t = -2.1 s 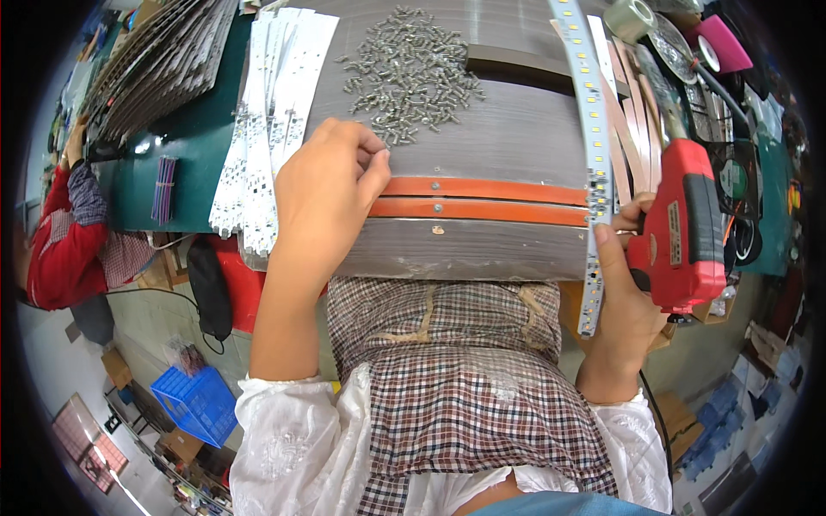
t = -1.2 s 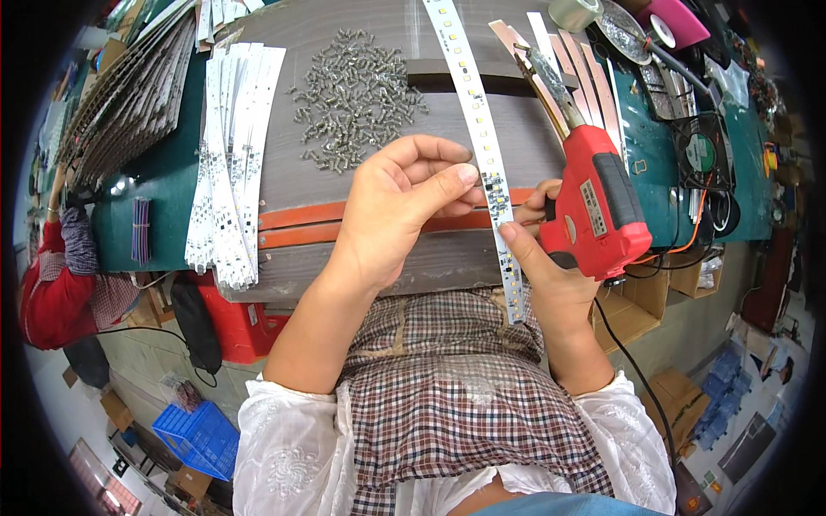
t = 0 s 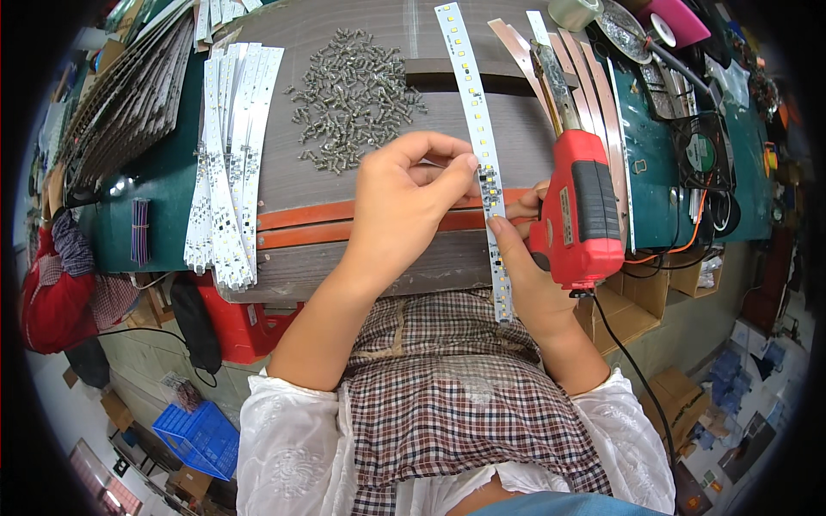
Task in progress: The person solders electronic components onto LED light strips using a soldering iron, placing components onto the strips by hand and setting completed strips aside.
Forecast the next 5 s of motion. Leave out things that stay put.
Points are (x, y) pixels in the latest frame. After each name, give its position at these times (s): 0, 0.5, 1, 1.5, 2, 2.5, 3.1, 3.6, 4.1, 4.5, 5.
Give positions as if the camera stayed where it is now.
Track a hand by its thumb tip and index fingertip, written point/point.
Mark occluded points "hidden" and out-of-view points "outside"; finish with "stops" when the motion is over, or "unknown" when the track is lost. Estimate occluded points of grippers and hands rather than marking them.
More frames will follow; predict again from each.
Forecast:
red soldering gun: (580, 197) (563, 187) (606, 258) (575, 271) (571, 270) (574, 270) (578, 269) (674, 214) (601, 127) (696, 187) (691, 212)
LED strip with copper back: (487, 157) (487, 154) (475, 148) (475, 152) (474, 154) (475, 154) (474, 153) (474, 150) (483, 147) (248, 169) (206, 175)
LED strip with copper back: hidden hidden hidden hidden hidden hidden hidden hidden (551, 87) (623, 133) (606, 146)
small metal electronic component: (479, 164) (480, 152) (466, 140) (466, 141) (464, 142) (465, 142) (466, 142) hidden hidden hidden hidden
left hand: (470, 159)/(472, 154) (468, 148)/(464, 144) (456, 147)/(453, 130) (453, 150)/(460, 133) (454, 152)/(461, 133) (457, 151)/(462, 135) (454, 151)/(460, 133) (454, 152)/(460, 134) (487, 176)/(485, 133) (276, 156)/(269, 102) (213, 160)/(200, 129)
right hand: (492, 224)/(527, 190) (496, 211)/(530, 189) (549, 271)/(562, 247) (526, 293)/(534, 281) (524, 291)/(532, 280) unknown

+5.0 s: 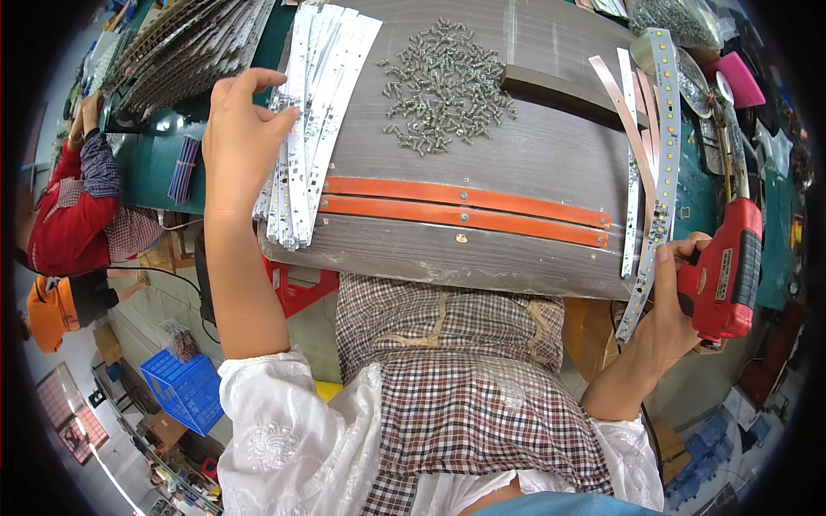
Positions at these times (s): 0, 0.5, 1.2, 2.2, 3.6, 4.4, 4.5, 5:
red soldering gun: (728, 262) (720, 263) (710, 257) (660, 231) (653, 242) (643, 299) (632, 308) (610, 297)
LED strip with copper back: (294, 119) (339, 119) stops
LED strip with copper back: (667, 187) (651, 186) (636, 187) (570, 180) (563, 182) (547, 163) stops
small metal electronic component: hidden (383, 61) (397, 68) (549, 192) (556, 195) (539, 152) stops
left hand: (285, 112)/(277, 78) (371, 60)/(373, 54) (375, 63)/(366, 58) (542, 194)/(543, 179) (548, 187)/(543, 177) (532, 154)/(527, 139) (531, 154)/(531, 140) (532, 156)/(538, 142)
right hand: (662, 249)/(695, 237) (652, 251)/(685, 238) (637, 251)/(671, 233) (578, 239)/(608, 213) (564, 244)/(601, 221) (589, 303)/(604, 283) (578, 314)/(590, 298) (560, 307)/(567, 300)

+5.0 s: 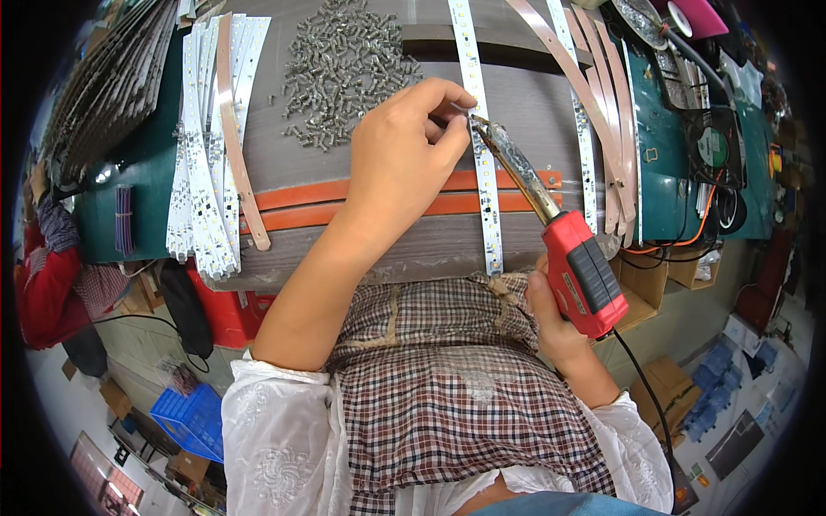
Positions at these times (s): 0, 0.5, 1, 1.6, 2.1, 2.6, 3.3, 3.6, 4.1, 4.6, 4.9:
red soldering gun: (577, 262) (573, 260) (589, 268) (628, 114) (711, 149) (743, 224) (725, 227) (704, 212) (608, 170) stops
LED strip with copper back: (480, 129) (481, 129) (481, 129) (480, 127) (485, 116) (208, 145) hidden hidden hidden hidden hidden
LED strip with copper back: (589, 103) (589, 103) (589, 103) (589, 103) (654, 102) (690, 157) (669, 156) (627, 142) (501, 144) (506, 149) (504, 152)
small metal electronic component: hidden hidden hidden hidden hidden hidden (286, 92) (278, 88) (482, 169) (492, 173) (490, 169)
left hand: (457, 121)/(462, 104) (457, 123)/(463, 105) (463, 126)/(467, 110) (455, 128)/(461, 108) (489, 148)/(484, 100) (200, 143)/(187, 98) (276, 100)/(270, 89) (268, 100)/(260, 90) (465, 164)/(460, 152) (479, 168)/(474, 145) (478, 164)/(473, 143)
right hand: (522, 281)/(529, 271) (520, 276)/(528, 268) (526, 286)/(535, 273) (612, 148)/(646, 119) (663, 156)/(698, 148) (669, 214)/(709, 193) (639, 236)/(688, 202) (610, 230)/(659, 189) (515, 214)/(544, 173) stops

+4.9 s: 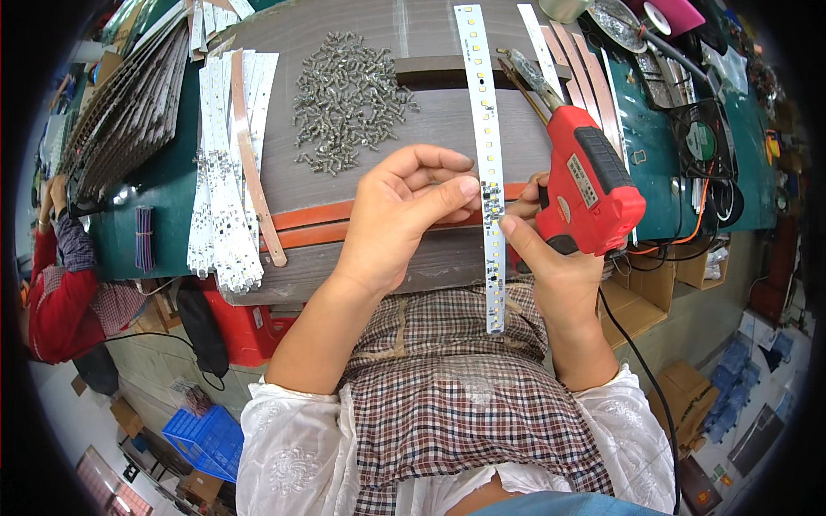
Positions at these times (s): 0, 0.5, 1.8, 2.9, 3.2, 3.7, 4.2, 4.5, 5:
red soldering gun: (587, 172) (584, 181) (581, 265) (576, 262) (582, 264) (656, 177) (601, 114) (645, 137) (666, 169)
LED strip with copper back: (490, 168) (488, 163) (476, 148) (477, 148) (477, 147) (478, 144) (431, 133) (238, 166) hidden
LED strip with copper back: (536, 36) (536, 36) (536, 36) (536, 36) (536, 36) (536, 36) (545, 97) (567, 111) (573, 131)
small metal electronic component: (479, 184) (479, 179) (465, 135) (464, 134) (465, 135) hidden hidden hidden hidden
left hand: (467, 180)/(463, 162) (472, 177)/(464, 156) (457, 142)/(464, 127) (458, 143)/(466, 130) (457, 142)/(466, 127) (473, 157)/(475, 120) (435, 162)/(421, 97) (234, 164)/(210, 114) (260, 152)/(252, 136)
right hand: (506, 221)/(529, 184) (501, 221)/(526, 183) (533, 289)/(536, 273) (526, 283)/(534, 271) (528, 288)/(536, 272) (605, 189)/(630, 175) (581, 150)/(608, 124) (592, 157)/(629, 140) (599, 175)/(634, 159)

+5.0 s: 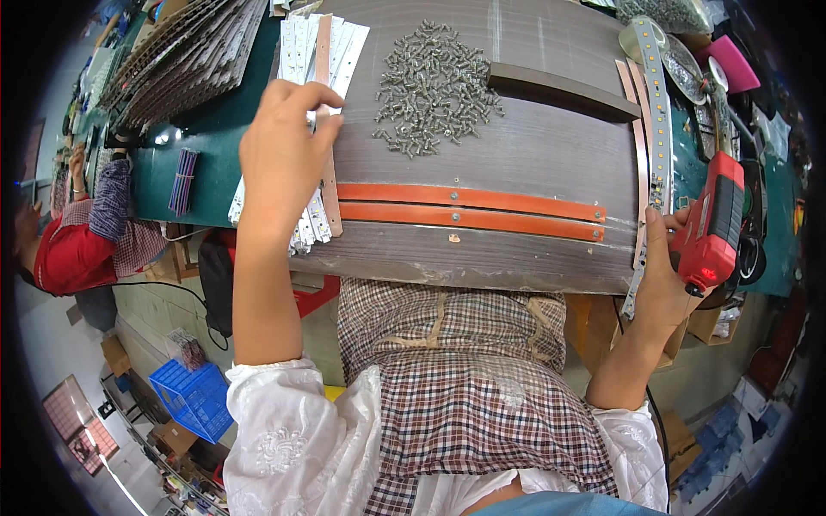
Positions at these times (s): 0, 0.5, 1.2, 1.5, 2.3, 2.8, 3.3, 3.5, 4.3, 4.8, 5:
red soldering gun: (710, 217) (704, 226) (680, 230) (645, 211) (644, 209) (638, 223) (656, 229) (652, 285) (614, 287) (612, 288) (643, 299)
LED strip with copper back: (658, 168) (649, 168) (612, 179) (563, 167) (576, 171) (569, 173) (545, 157) stops
small metal electronic component: hidden (379, 97) (409, 96) (534, 172) (554, 185) (556, 183) (538, 144) (536, 143) (539, 143) (539, 144) hidden
left hand: (332, 119)/(328, 101) (373, 100)/(361, 97) (397, 107)/(383, 92) (523, 164)/(512, 141) (546, 180)/(535, 162) (546, 180)/(534, 163) (532, 145)/(527, 134) (527, 145)/(528, 138) (528, 148)/(537, 134) stops
right hand: (651, 210)/(683, 203) (641, 224)/(671, 213) (604, 239)/(638, 213) (561, 227)/(595, 198) (559, 227)/(598, 198) (548, 229)/(586, 200) (596, 234)/(624, 214) (601, 290)/(615, 266) (566, 300)/(578, 287) (570, 300)/(582, 289) (590, 302)/(601, 295)

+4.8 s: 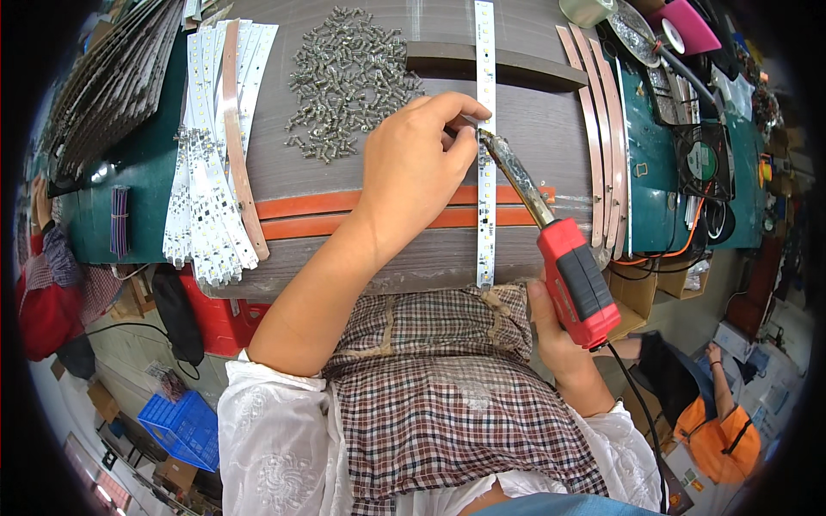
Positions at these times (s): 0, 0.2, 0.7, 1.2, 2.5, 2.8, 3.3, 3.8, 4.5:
red soldering gun: (572, 271) (607, 279) (625, 148) (647, 145) (683, 217) (680, 216) (676, 224) (612, 201) (614, 196)
LED strip with copper back: hidden hidden hidden (601, 132) (618, 158) (611, 156) (595, 157) (505, 154) (505, 157)
small metal electronic component: hidden hidden hidden hidden (299, 140) (305, 140) (305, 132) (477, 169) (492, 169)
left hand: (464, 132)/(475, 116) (466, 132)/(477, 115) (464, 133)/(475, 118) (484, 161)/(486, 110) (284, 151)/(280, 140) (295, 147)/(290, 133) (291, 142)/(292, 128) (470, 172)/(473, 157) (481, 168)/(470, 139)
right hand: (526, 289)/(538, 275) (548, 287)/(560, 278) (599, 174)/(638, 156) (612, 170)/(652, 153) (618, 217)/(651, 195) (613, 216)/(646, 193) (601, 228)/(635, 197) (519, 226)/(557, 187) (524, 220)/(557, 186)

